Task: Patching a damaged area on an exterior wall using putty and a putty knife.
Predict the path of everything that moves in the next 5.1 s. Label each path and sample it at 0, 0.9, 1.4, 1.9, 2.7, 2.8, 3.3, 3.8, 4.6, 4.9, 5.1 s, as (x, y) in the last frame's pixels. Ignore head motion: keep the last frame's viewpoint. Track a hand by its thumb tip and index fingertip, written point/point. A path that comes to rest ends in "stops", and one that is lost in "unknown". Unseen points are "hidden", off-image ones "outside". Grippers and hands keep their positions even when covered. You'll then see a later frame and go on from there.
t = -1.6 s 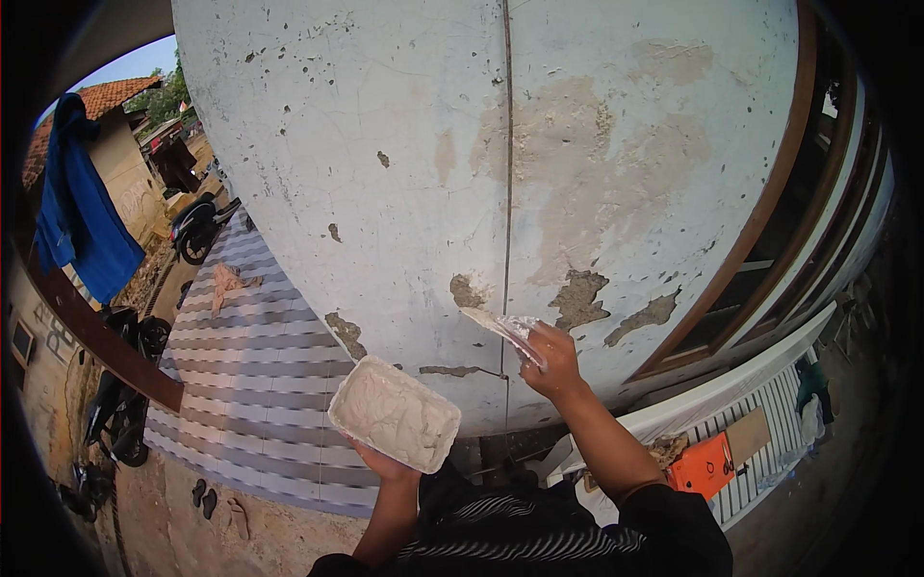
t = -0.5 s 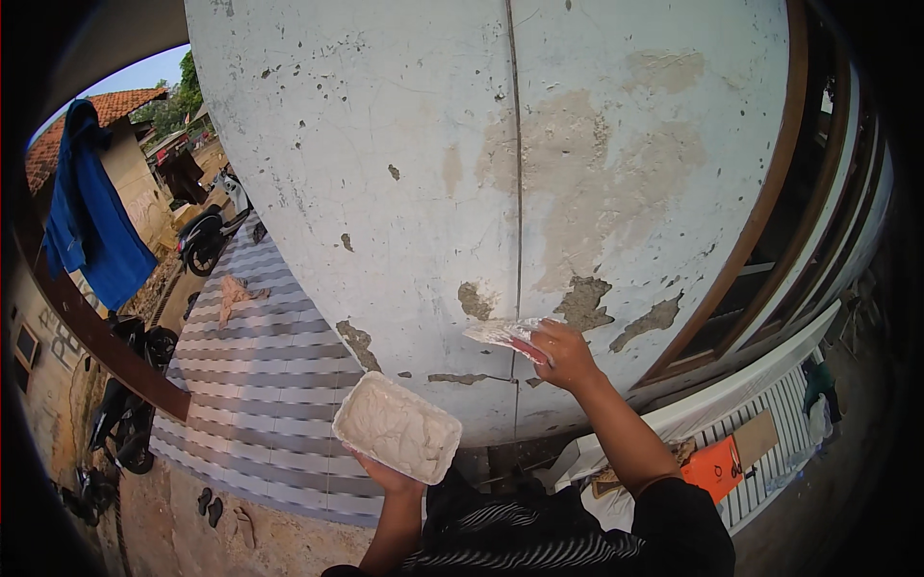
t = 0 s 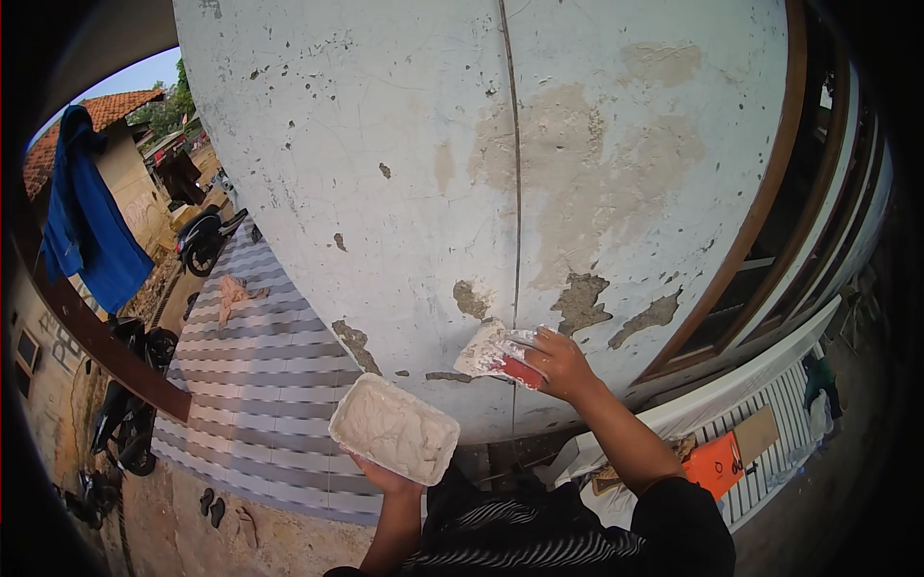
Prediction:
white rectangular tub of putty: (394, 430) (401, 421) (415, 424) (429, 427) (460, 429) (458, 428) (456, 423) (450, 419) (439, 429) (440, 423) (440, 420)
red-handled putty knife: (498, 356) (499, 352) (505, 358) (558, 357) (575, 403) (569, 405) (554, 406) (557, 408) (524, 430) (519, 429) (515, 429)
right hand: (519, 368)/(517, 351) (515, 367)/(511, 348) (524, 358)/(513, 344) (563, 371)/(559, 373) (579, 423)/(577, 415) (574, 424)/(573, 417) (557, 430)/(554, 426) (566, 433)/(560, 425) (536, 452)/(525, 447) (534, 448)/(520, 442) (531, 446)/(515, 436)

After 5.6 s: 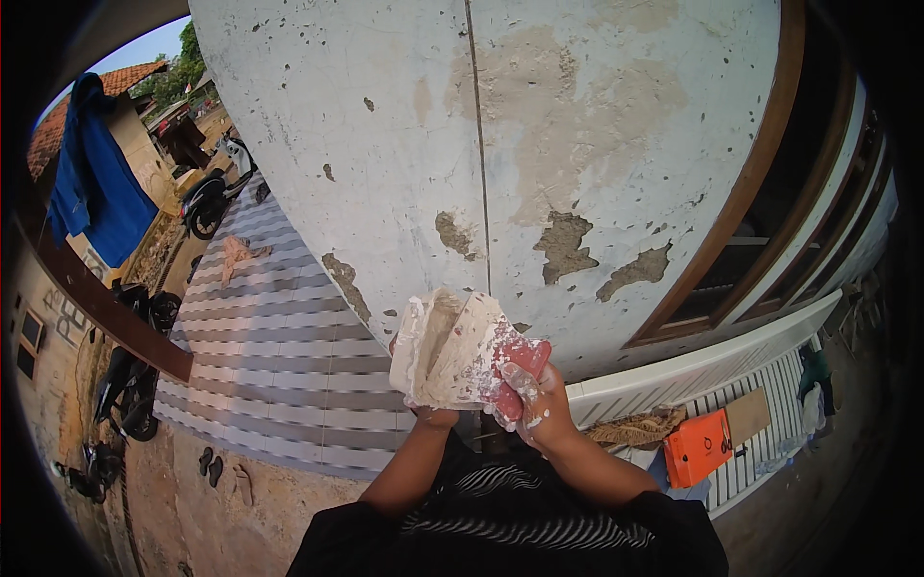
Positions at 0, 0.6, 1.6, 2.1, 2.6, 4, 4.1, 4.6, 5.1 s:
white rectangular tub of putty: (427, 348) hidden (414, 375) (404, 383) (397, 369) (389, 347) (390, 348) (397, 345) (403, 343)
red-handled putty knife: (487, 359) (489, 348) (632, 307) (625, 271) (593, 240) (550, 258) (580, 249) (534, 248) (534, 270)
right hand: (505, 368)/(493, 351) (509, 356)/(500, 344) (632, 329)/(631, 318) (622, 289)/(622, 282) (587, 267)/(588, 260) (544, 296)/(552, 269) (565, 286)/(576, 257) (523, 290)/(533, 261) (526, 304)/(534, 280)

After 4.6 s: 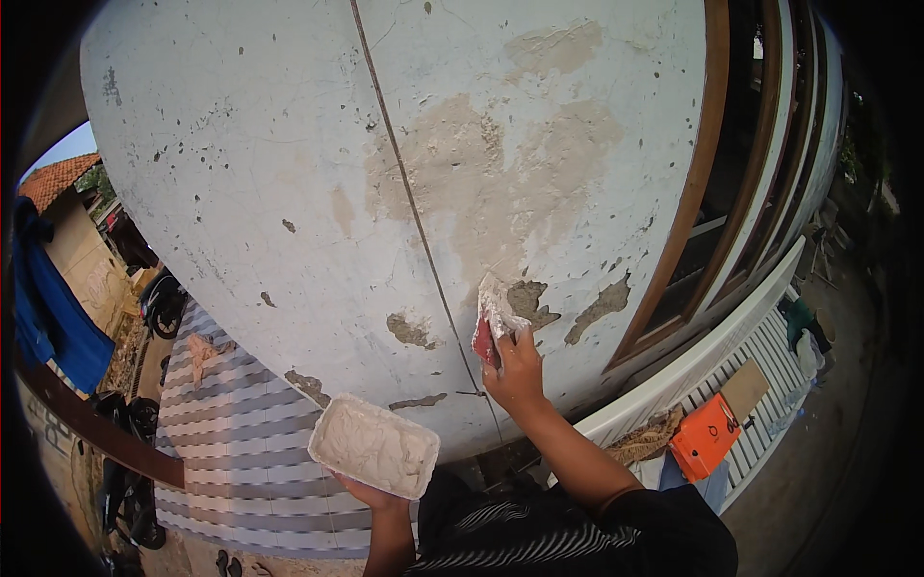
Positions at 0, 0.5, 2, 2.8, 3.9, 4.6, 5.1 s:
white rectangular tub of putty: (379, 443) (385, 440) (384, 445) (382, 444) (380, 450) (363, 467) (368, 461)
red-handled putty knife: (491, 317) (496, 339) (493, 321) (536, 282) (461, 352) (477, 344) (484, 312)
right hand: (490, 361)/(493, 332) (496, 375)/(498, 350) (497, 369)/(494, 340) (550, 292)/(551, 281) (478, 385)/(478, 374) (489, 380)/(488, 365) (483, 360)/(487, 337)

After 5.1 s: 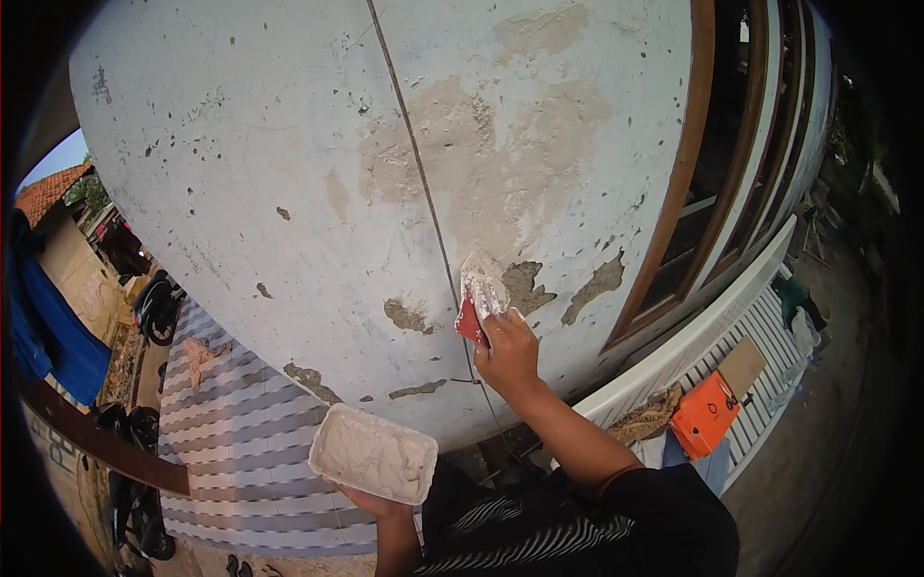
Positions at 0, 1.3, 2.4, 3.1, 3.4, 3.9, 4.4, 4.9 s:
white rectangular tub of putty: (372, 453) (391, 438) (394, 440) (395, 437) (398, 438) (403, 429) (399, 411) (407, 409)
red-handled putty knife: (479, 296) (497, 287) (547, 262) (473, 310) (467, 349) (560, 313) (496, 373) (473, 370)
left hand: (325, 473)/(339, 428) (341, 456)/(358, 411) (341, 456)/(359, 412) (344, 456)/(361, 410) (345, 455)/(362, 409) (347, 448)/(367, 400) (345, 443)/(359, 387) (352, 443)/(365, 383)
right hand: (481, 344)/(484, 320) (514, 293)/(518, 278) (554, 271)/(555, 265) (476, 358)/(481, 338) (484, 376)/(480, 359) (583, 324)/(577, 315) (511, 385)/(500, 364) (480, 393)/(478, 383)

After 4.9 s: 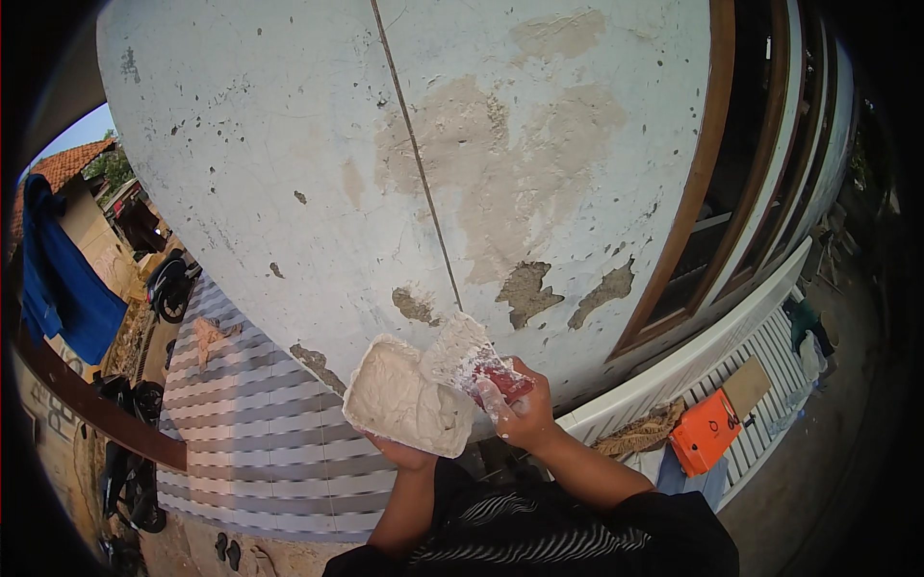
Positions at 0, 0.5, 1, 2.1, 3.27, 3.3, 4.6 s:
red-handled putty knife: (475, 364) (441, 377) (430, 409) (431, 399) (429, 408) (427, 415) (548, 332)
right hand: (480, 386)/(479, 376) (458, 392)/(450, 377) (463, 417)/(448, 395) (461, 412)/(445, 395) (452, 418)/(446, 403) (452, 420)/(446, 404) (561, 346)/(555, 328)

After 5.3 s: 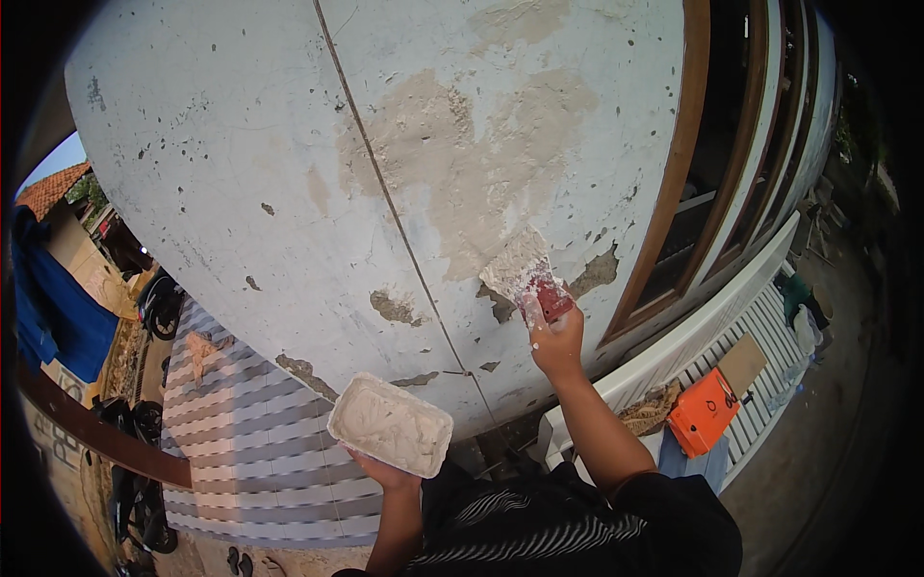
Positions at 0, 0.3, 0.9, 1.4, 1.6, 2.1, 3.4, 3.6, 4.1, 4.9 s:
red-handled putty knife: (527, 277) (512, 282) (515, 296) (482, 320) (500, 297) (484, 302) (539, 274) (531, 283) (451, 290) (519, 286)
right hand: (528, 298)/(529, 292) (508, 308)/(513, 295) (507, 318)/(513, 299) (494, 336)/(490, 319) (504, 318)/(505, 298) (487, 335)/(487, 306) (550, 288)/(550, 273) (532, 303)/(535, 281) (459, 326)/(450, 299) (521, 320)/(517, 284)

